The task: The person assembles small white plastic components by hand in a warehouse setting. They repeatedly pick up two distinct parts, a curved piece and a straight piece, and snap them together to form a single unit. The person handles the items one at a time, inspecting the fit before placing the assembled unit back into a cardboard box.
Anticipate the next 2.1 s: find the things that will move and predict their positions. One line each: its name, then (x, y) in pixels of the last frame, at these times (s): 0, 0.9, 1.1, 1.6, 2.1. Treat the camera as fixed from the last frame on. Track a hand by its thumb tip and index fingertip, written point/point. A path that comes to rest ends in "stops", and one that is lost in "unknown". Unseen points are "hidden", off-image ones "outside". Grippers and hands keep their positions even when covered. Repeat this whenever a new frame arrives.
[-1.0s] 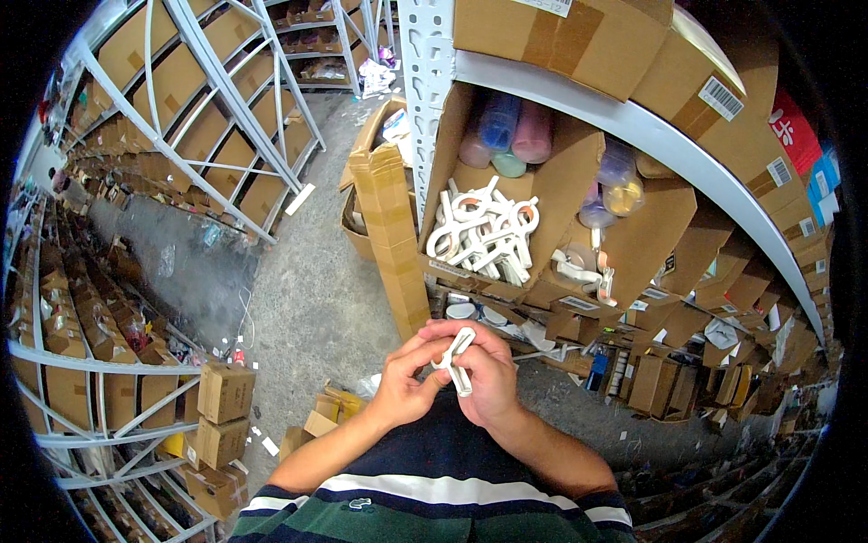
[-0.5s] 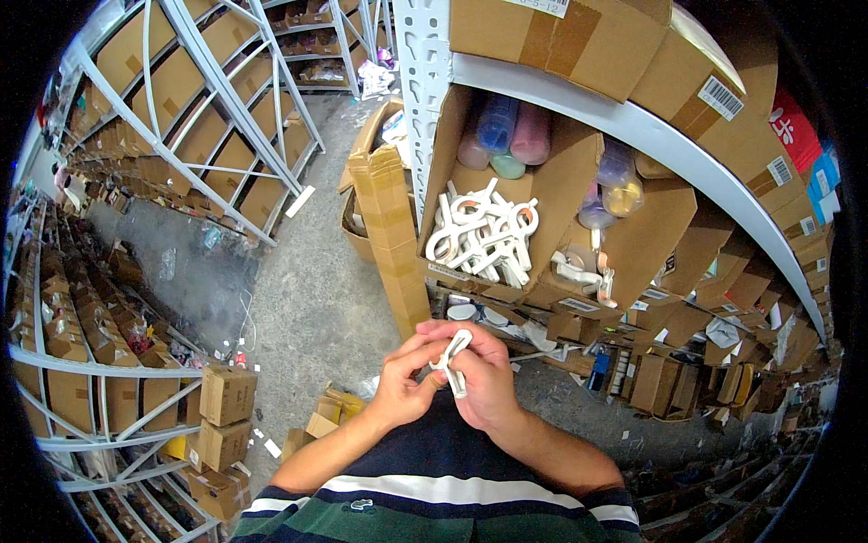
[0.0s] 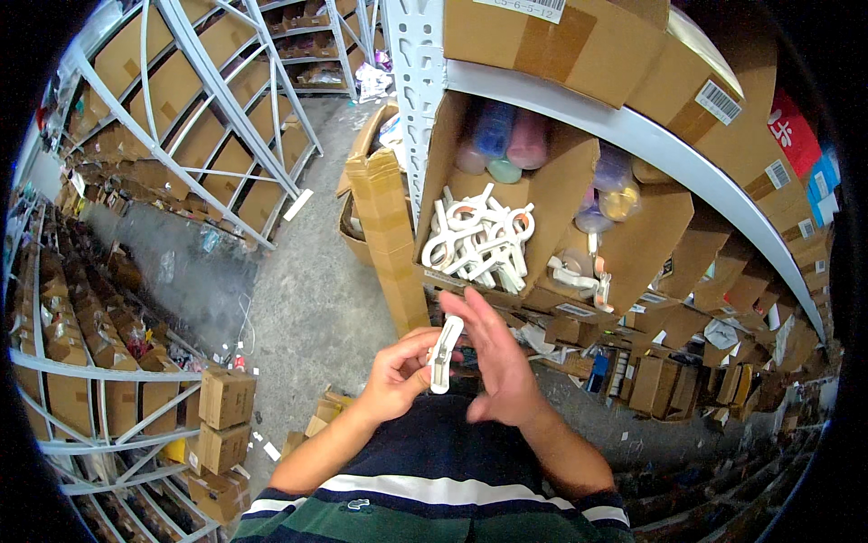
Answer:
left hand: (441, 371)/(453, 338) (426, 408)/(401, 311) (426, 415)/(403, 319) (425, 412)/(404, 321) (430, 388)/(446, 342)
right hand: (458, 414)/(472, 289) (466, 390)/(472, 336) (470, 386)/(476, 344) (471, 380)/(482, 340) (472, 395)/(484, 338)

